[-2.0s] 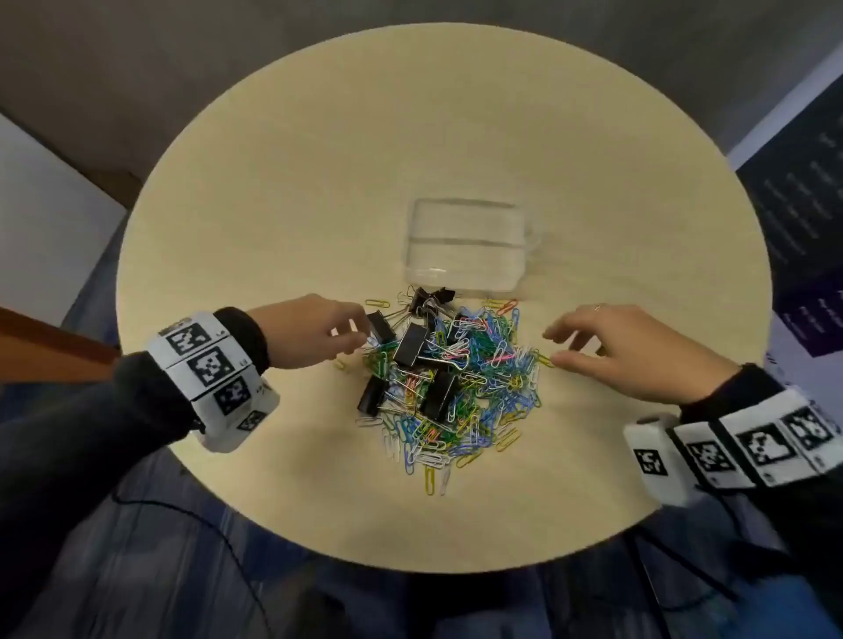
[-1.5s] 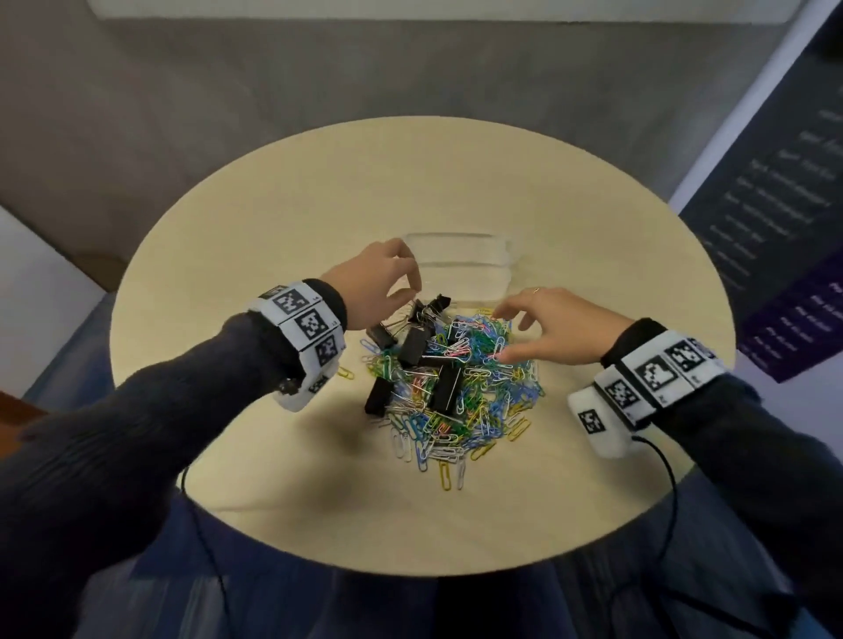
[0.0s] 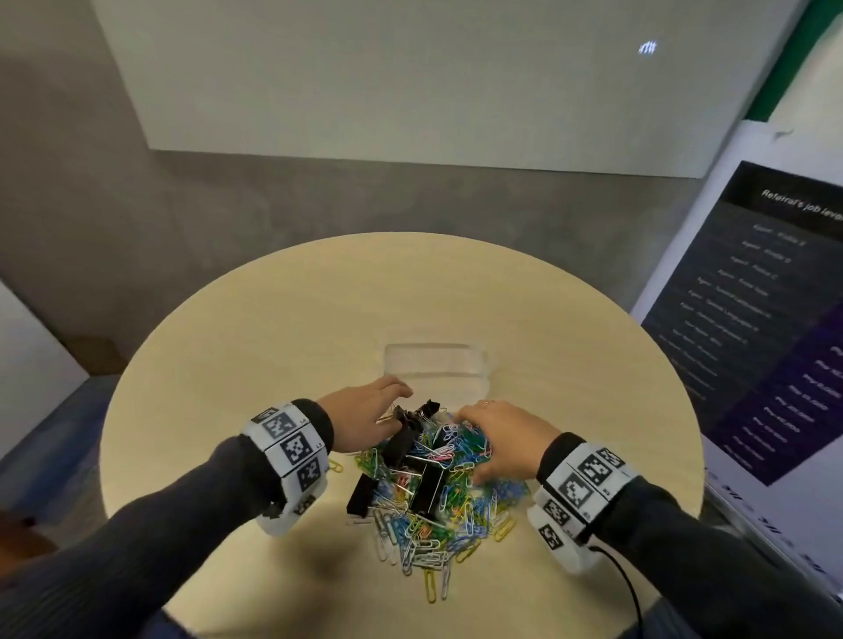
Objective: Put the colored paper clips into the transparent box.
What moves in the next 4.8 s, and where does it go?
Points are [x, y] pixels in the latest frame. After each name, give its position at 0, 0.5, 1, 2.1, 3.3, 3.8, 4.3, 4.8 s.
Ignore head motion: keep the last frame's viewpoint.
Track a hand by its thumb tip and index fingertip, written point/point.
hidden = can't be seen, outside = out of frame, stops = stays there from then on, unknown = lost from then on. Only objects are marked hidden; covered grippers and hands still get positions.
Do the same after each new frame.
small bunch of colored paper clips: hidden [488, 436] [466, 387] [419, 391] hidden hidden hidden hidden
left hand: [405, 421]/[413, 393] [399, 424]/[405, 400] [397, 411]/[410, 400] [470, 468]/[475, 425] [407, 377]/[422, 372] [388, 491]/[411, 440] [389, 479]/[413, 437] [398, 476]/[404, 421]
right hand: [470, 483]/[453, 421] [475, 452]/[477, 439] [473, 375]/[469, 383] [503, 487]/[506, 462] [459, 390]/[452, 387] [431, 467]/[433, 435] [441, 470]/[445, 444] [455, 452]/[453, 447]

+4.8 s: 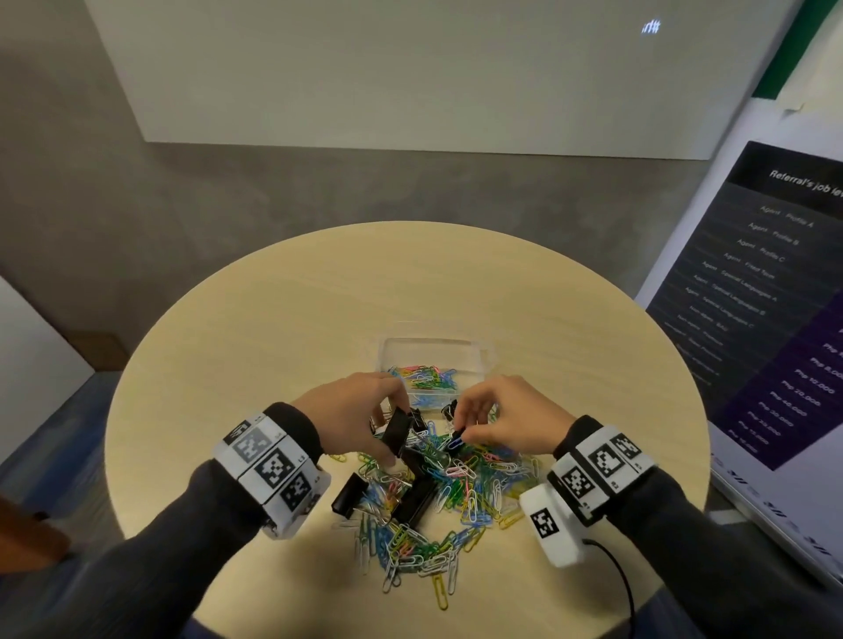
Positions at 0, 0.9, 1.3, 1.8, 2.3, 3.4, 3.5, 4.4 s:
large black binder clip: [396, 431] [350, 388] [296, 395] [309, 414] [315, 434] [308, 426] stops
small black binder clip: [456, 441] [522, 395] [536, 419] hidden hidden hidden hidden hidden
left hand: [402, 464]/[408, 409] [368, 410]/[359, 366] [312, 399]/[291, 386] [324, 422]/[303, 405] [334, 421]/[317, 385] [440, 493]/[461, 467] [440, 491]/[463, 467] [444, 489]/[485, 464]
right hand: [459, 440]/[457, 434] [536, 410]/[538, 398] [548, 428]/[550, 421] [478, 456]/[475, 441] [454, 356]/[457, 347] [476, 444]/[478, 436] [475, 434]/[479, 423] [447, 360]/[440, 356]

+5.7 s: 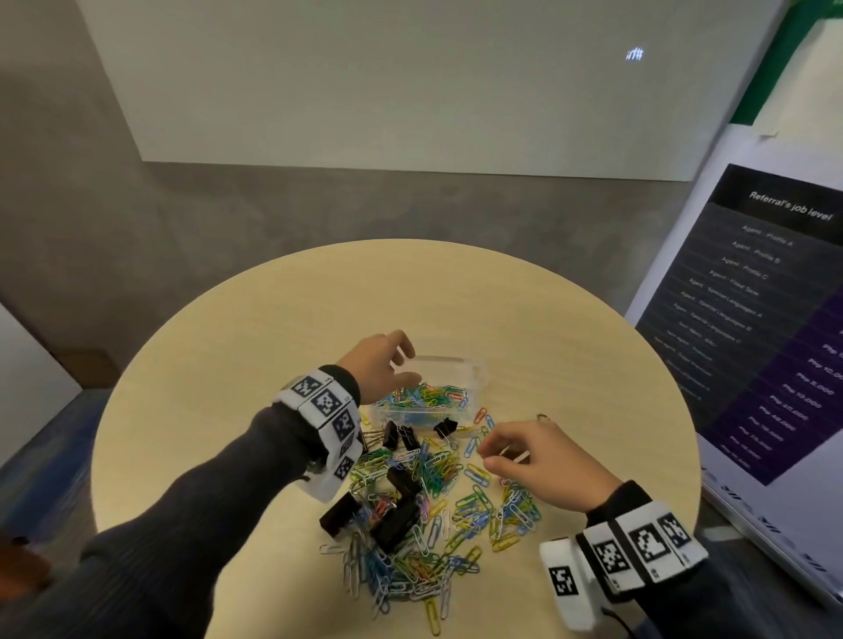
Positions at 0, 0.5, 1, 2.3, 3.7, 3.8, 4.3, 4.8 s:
large black binder clip: [395, 524] [404, 510] [410, 512] [290, 422] [297, 401] stops
black binder clip: [354, 440] [354, 440] [354, 440] [354, 440] [354, 442] [354, 438] [304, 444] [255, 450]
small black binder clip: [410, 437] [410, 437] [410, 437] [404, 436] [422, 458] [422, 460] [330, 471] [303, 487]
small black binder clip: [445, 427] [443, 433] [489, 401] [518, 412] stops
left hand: [421, 377]/[412, 360] [411, 529]/[401, 478] [427, 533]/[424, 484] [301, 421]/[304, 412] [359, 448]/[359, 416] [361, 443]/[356, 418] [264, 436]/[265, 414] [258, 455]/[252, 419]
right hand: [482, 457]/[476, 455] [443, 437]/[438, 424] [492, 400]/[496, 399] [407, 440]/[382, 431] [409, 453]/[411, 446] [409, 453]/[412, 447] [324, 462]/[330, 453] [330, 412]/[316, 416]

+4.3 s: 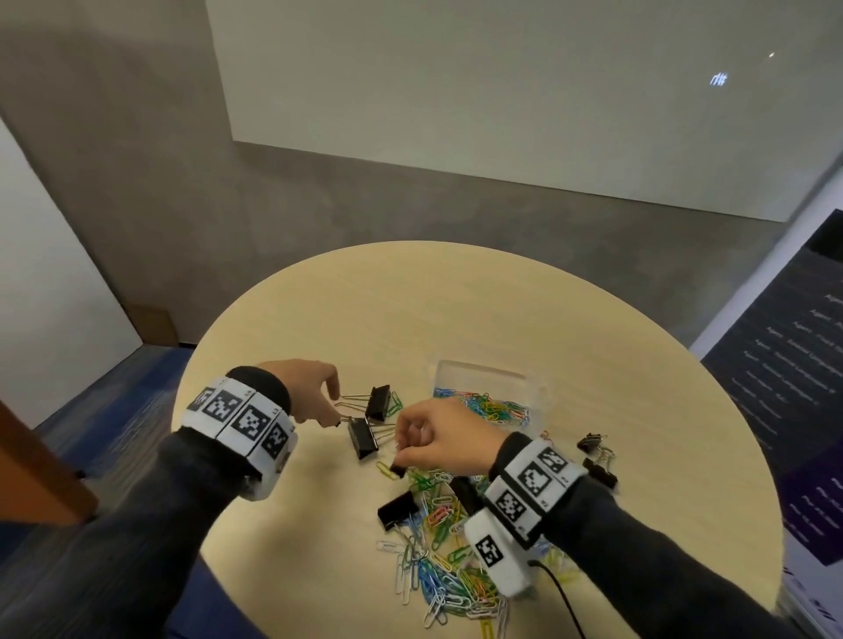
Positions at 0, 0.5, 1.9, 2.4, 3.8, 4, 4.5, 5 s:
large black binder clip: [362, 437] [362, 437] [340, 426] [333, 423] stops
black binder clip: [369, 437] [323, 435] hidden [308, 426] stops
black binder clip: [398, 510] [398, 510] [398, 510] [398, 510] [386, 444] [384, 443] stops
small black binder clip: [398, 469] [370, 480] [370, 480] [370, 480] [370, 480] [370, 480] hidden hidden
black binder clip: [466, 494] [466, 494] [466, 494] [466, 494] hidden hidden [519, 528] [527, 531]
pile of colored paper clips: [450, 553] [450, 553] [450, 553] [450, 553] [496, 529] [482, 548] [519, 554] [519, 554]
left hand: [335, 422]/[336, 400] [325, 439]/[319, 402] [333, 440]/[343, 401] [409, 488]/[417, 453] [386, 445]/[390, 429] [409, 431]/[418, 408] [449, 494]/[450, 474] [467, 450]/[463, 429]
right hand: [393, 459]/[399, 452] [399, 410]/[383, 411] [431, 476]/[379, 460] [487, 462]/[440, 461] [428, 589]/[406, 516] [465, 555]/[445, 496] [502, 548]/[507, 506] [503, 542]/[496, 510]

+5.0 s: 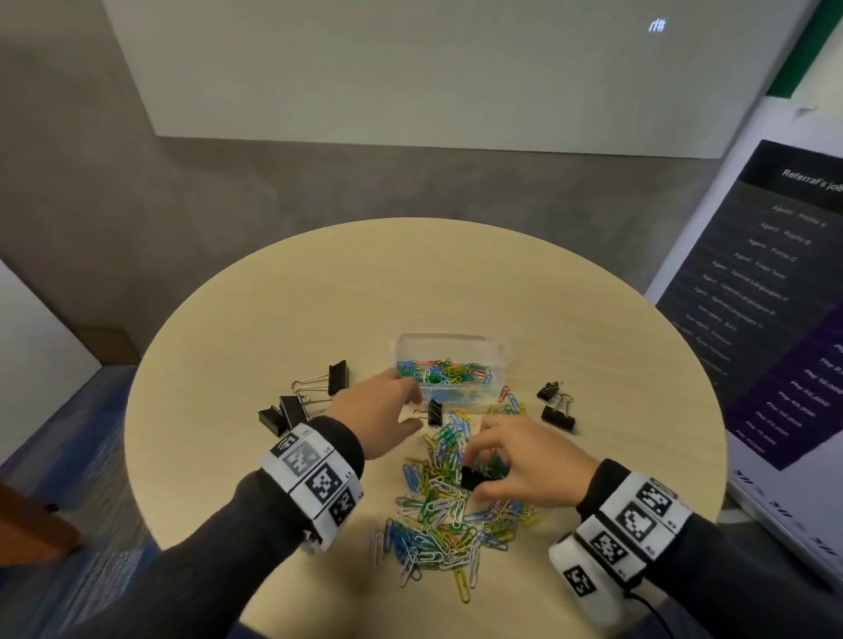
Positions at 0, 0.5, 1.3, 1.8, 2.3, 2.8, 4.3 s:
small black binder clip: [435, 412] [434, 412] [365, 423] stops
black binder clip: [474, 478] [527, 422] [585, 438] stops
pile of colored paper clips: [454, 507] [454, 507] [454, 507] [470, 494] [465, 501] [451, 509] [481, 493]
left hand: [425, 415]/[421, 397] [431, 390]/[415, 417] [363, 400]/[349, 397] [469, 455]/[467, 407] [452, 417]/[456, 365] [445, 453]/[451, 384] [435, 484]/[452, 462]
right hand: [467, 495]/[459, 468] [528, 422]/[512, 423] [589, 450]/[574, 418] [495, 415]/[501, 384] [497, 446]/[496, 410] [473, 488]/[460, 437] [490, 405]/[485, 382]

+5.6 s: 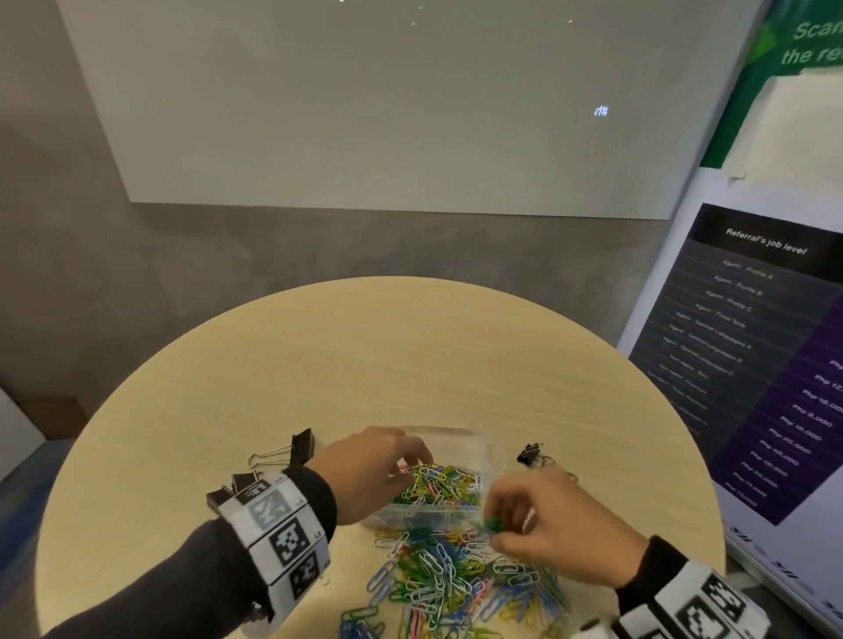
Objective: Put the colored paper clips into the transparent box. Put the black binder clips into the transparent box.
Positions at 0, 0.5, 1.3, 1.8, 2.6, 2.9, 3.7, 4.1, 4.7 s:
pile of colored paper clips: [454, 582] [454, 582] [451, 610] [458, 638] [458, 638] [458, 638] [458, 638] [458, 638] [441, 612]
left hand: [420, 469]/[437, 456] [374, 564]/[388, 513] [412, 618]/[417, 519] outside/[386, 548] [431, 629]/[469, 560] [424, 583]/[449, 560] [424, 466]/[426, 461] [421, 549]/[439, 524] outside
right hand: [483, 538]/[483, 534] [510, 512]/[499, 478] [518, 611]/[506, 522] outside/[525, 533] [490, 513]/[484, 508] [485, 504]/[482, 486] [470, 532]/[474, 519] [534, 576]/[538, 555] [542, 633]/[560, 603]

